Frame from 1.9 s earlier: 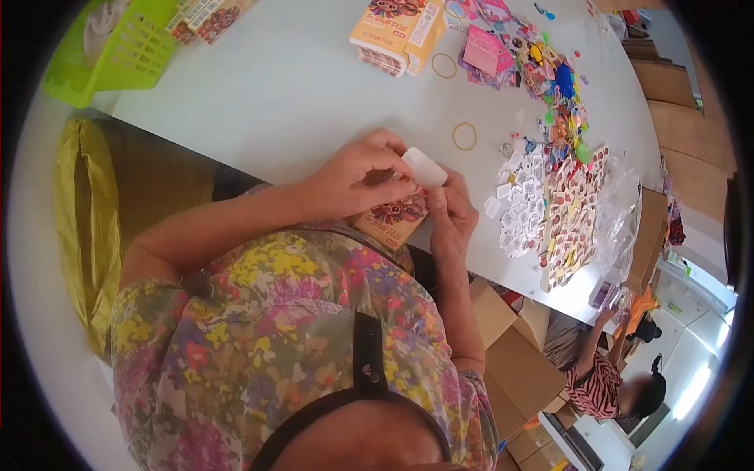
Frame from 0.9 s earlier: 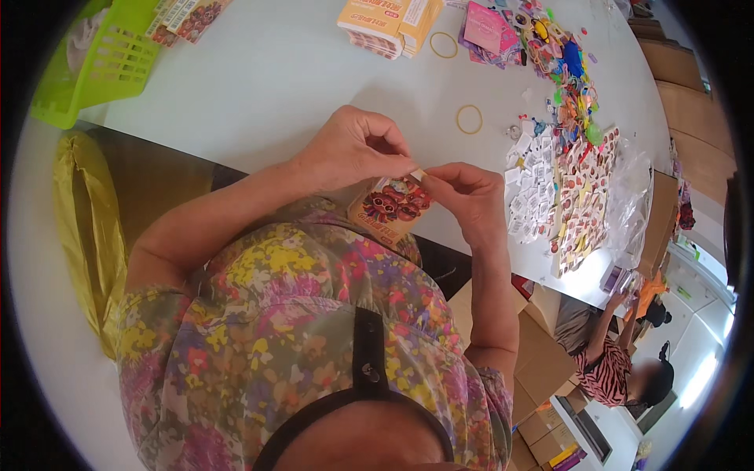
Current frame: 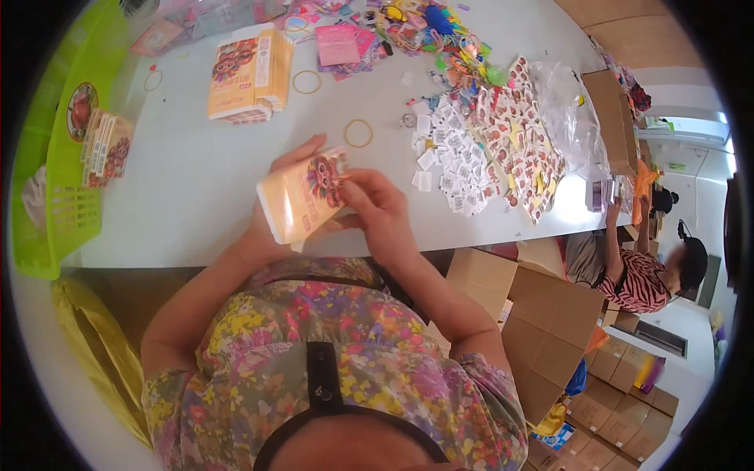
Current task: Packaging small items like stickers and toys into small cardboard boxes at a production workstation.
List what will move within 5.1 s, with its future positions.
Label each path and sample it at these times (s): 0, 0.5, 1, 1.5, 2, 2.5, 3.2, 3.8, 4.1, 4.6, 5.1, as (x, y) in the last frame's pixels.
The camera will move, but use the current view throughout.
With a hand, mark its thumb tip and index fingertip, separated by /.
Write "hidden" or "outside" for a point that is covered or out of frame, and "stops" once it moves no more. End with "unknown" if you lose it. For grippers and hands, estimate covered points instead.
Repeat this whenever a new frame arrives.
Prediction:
orange cartoon box: (304, 195) (305, 176) (312, 185) (358, 182) (352, 184) (352, 182) (320, 168) (318, 156) (325, 165) (324, 164) (329, 168)
small white label: hidden (451, 113) (477, 106) hidden hidden hidden hidden hidden hidden hidden hidden
small cartoon sticker: hidden hidden hidden hidden (520, 134) (537, 137) hidden hidden hidden hidden hidden
pink Hello Kitty card: (337, 44) (337, 44) (337, 44) (337, 44) (337, 44) (337, 44) (342, 46) (370, 117) (348, 153) hidden hidden
left hand: (339, 228)/(317, 143) (324, 211)/(309, 146) (322, 219)/(303, 146) (365, 203)/(362, 145) (370, 208)/(355, 150) (371, 204)/(352, 149) (343, 186)/(315, 135) (341, 177)/(303, 127) (336, 179)/(308, 136) (338, 184)/(309, 132) (340, 191)/(318, 132)
right hand: (350, 182)/(339, 172) (448, 114)/(452, 108) (480, 102)/(475, 101) (403, 177)/(401, 170) (516, 135)/(518, 129) (545, 135)/(536, 133) (352, 60)/(355, 41) (418, 96)/(415, 94) (361, 145)/(356, 133) (386, 105)/(384, 101) (421, 55)/(424, 49)

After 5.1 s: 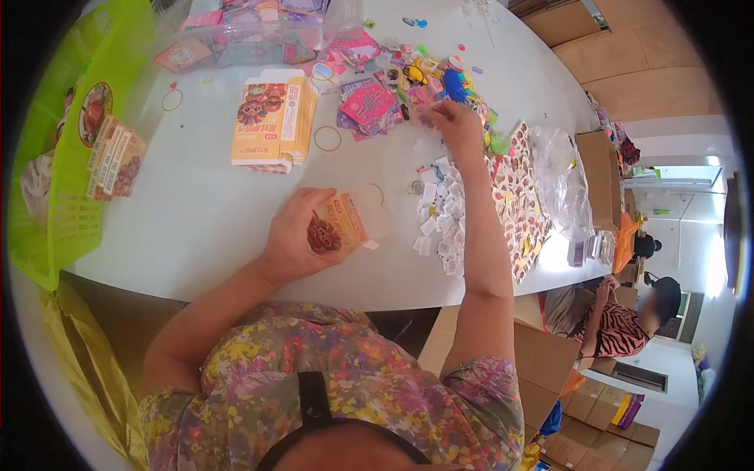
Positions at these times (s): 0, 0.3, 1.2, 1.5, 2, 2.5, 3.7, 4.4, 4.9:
orange cartoon box: (338, 224) (336, 215) (341, 212) (339, 209) (330, 209) (350, 242) (324, 290) (150, 168) (156, 167)
small clear toy packet: (424, 113) (424, 119) (446, 151) (383, 187) hidden hidden hidden hidden hidden
left hand: (344, 245)/(332, 190) (343, 235)/(328, 182) (346, 231)/(330, 178) (347, 224)/(328, 180) (342, 219)/(322, 177) (338, 248)/(330, 205) (320, 262)/(317, 259) (146, 164)/(132, 149) (164, 167)/(154, 148)
right hand: (430, 117)/(433, 111) (441, 135)/(440, 127) (447, 155)/(444, 139) (374, 195)/(376, 182) (360, 201)/(356, 182) (370, 211)/(366, 205) (350, 261)/(345, 257) (328, 240)/(322, 213) (282, 149)/(285, 85)

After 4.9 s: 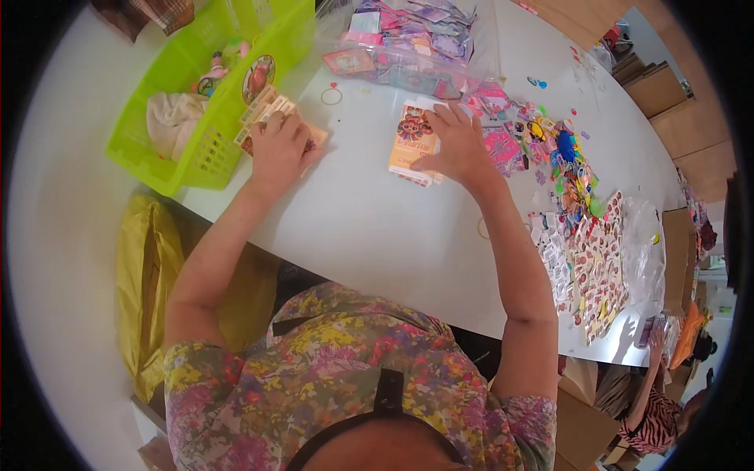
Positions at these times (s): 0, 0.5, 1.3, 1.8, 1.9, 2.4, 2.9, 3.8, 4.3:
orange cartoon box: (304, 144) (307, 136) (295, 129) (293, 134) stops
orange cartoon box: (418, 139) (429, 167) (429, 238) (420, 251) (429, 249) (436, 257) (431, 281) (420, 296) (404, 255)
left hand: (310, 147)/(307, 128) (311, 169)/(307, 143) (292, 151)/(290, 117) (425, 291)/(457, 254) (436, 285)/(459, 250) (430, 253)/(420, 219) (424, 283)/(433, 255) (418, 268)/(415, 267) (419, 286)/(422, 220)
right hand: (418, 166)/(430, 114) (441, 178)/(450, 138) (440, 245)/(451, 200) (435, 258)/(457, 198) (449, 259)/(485, 204) (460, 249)/(461, 238) (455, 269)/(455, 257) (447, 285)/(443, 277) (457, 244)/(455, 241)

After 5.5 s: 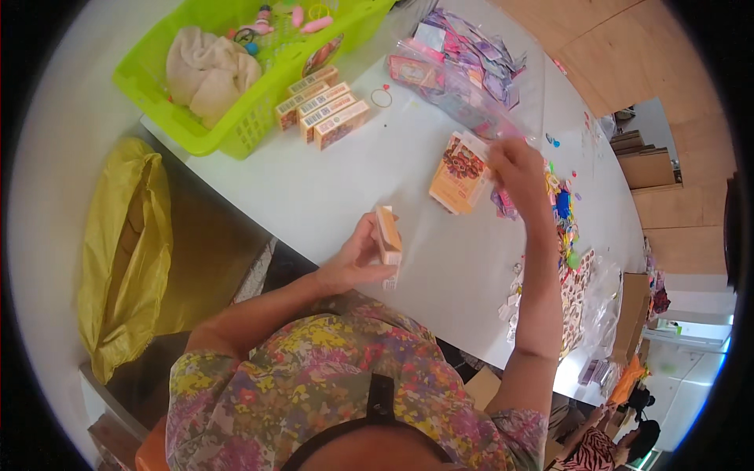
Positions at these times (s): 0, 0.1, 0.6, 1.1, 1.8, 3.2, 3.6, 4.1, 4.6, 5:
orange cartoon box: (388, 239) (386, 244) (395, 221) (411, 273) (427, 266) (426, 287) (423, 286) stops
left hand: (390, 271)/(393, 213) (395, 280)/(394, 217) (408, 244)/(393, 196) (402, 257)/(417, 246) (429, 294)/(435, 278) (332, 69)/(337, 67) (348, 47)/(355, 44) (359, 62)/(366, 58) (361, 93)/(359, 87) (363, 54)/(361, 50)
right hand: (491, 153)/(488, 157) (457, 103)/(453, 106) (414, 224)/(412, 216) (435, 255)/(431, 254) (457, 276)/(461, 253) (441, 291)/(450, 267) (438, 289)/(444, 268) (438, 287)/(444, 265) stops

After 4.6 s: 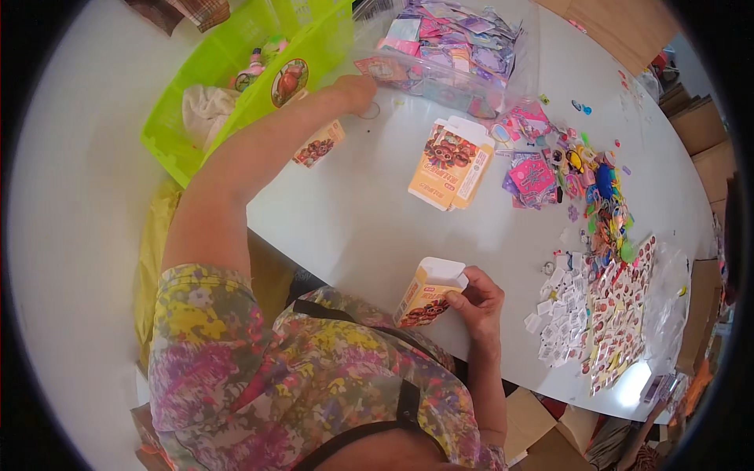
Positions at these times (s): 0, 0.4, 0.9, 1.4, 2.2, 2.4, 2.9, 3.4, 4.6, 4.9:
orange cartoon box: (429, 294) (428, 289) (442, 284) (436, 296) (427, 310) (422, 310) (420, 311) (455, 274) (461, 251) (459, 255)
pink and purple maze card: (533, 175) (533, 175) (533, 175) (533, 175) (533, 175) (533, 175) (533, 175) (533, 175) (527, 268) (528, 250)
left hand: (359, 106)/(358, 101) (337, 71)/(335, 67) (402, 267)/(404, 227) (423, 301)/(423, 271) (422, 293)/(418, 277) (418, 288)/(416, 278) (416, 312)/(420, 302) (455, 297)/(465, 237) (460, 275)/(459, 228) (458, 277)/(458, 228)
right hand: (447, 295)/(453, 271) (444, 294)/(449, 269) (462, 285)/(482, 260) (462, 289)/(482, 269) (456, 284)/(458, 271) (459, 282)/(459, 272) (445, 315)/(446, 303) (477, 267)/(468, 266) (552, 275)/(543, 271) (547, 259)/(542, 255)

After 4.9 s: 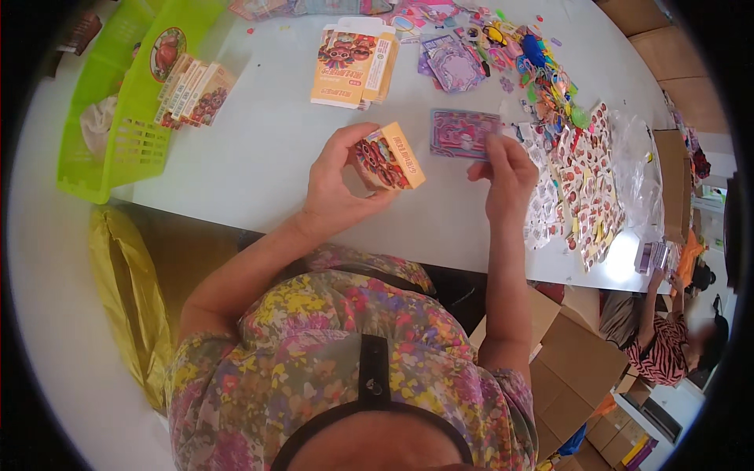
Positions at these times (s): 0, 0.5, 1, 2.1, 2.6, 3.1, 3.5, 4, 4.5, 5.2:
orange cartoon box: (386, 159) (400, 137) (380, 158) (374, 183) (370, 181) (372, 182) (374, 178) (376, 202) (367, 166) (357, 178)
pink and purple maze card: (465, 134) (436, 116) (436, 116) (436, 116) (436, 116) (436, 116) (436, 116) (437, 118) (456, 119) (389, 167)
left hand: (394, 184)/(375, 129) (403, 188)/(364, 97) (378, 176)/(374, 123) (365, 195)/(372, 149) (354, 195)/(366, 153) (369, 200)/(362, 153) (373, 197)/(362, 152) (364, 219)/(373, 172) (372, 191)/(356, 144) (362, 198)/(353, 149)
right hand: (490, 138)/(483, 136) (442, 133)/(423, 116) (405, 174)/(405, 144) (403, 192)/(396, 168) (398, 194)/(391, 172) (402, 180)/(399, 160) (408, 205)/(419, 190) (424, 138)/(435, 121) (466, 128)/(471, 120) (402, 176)/(411, 158)

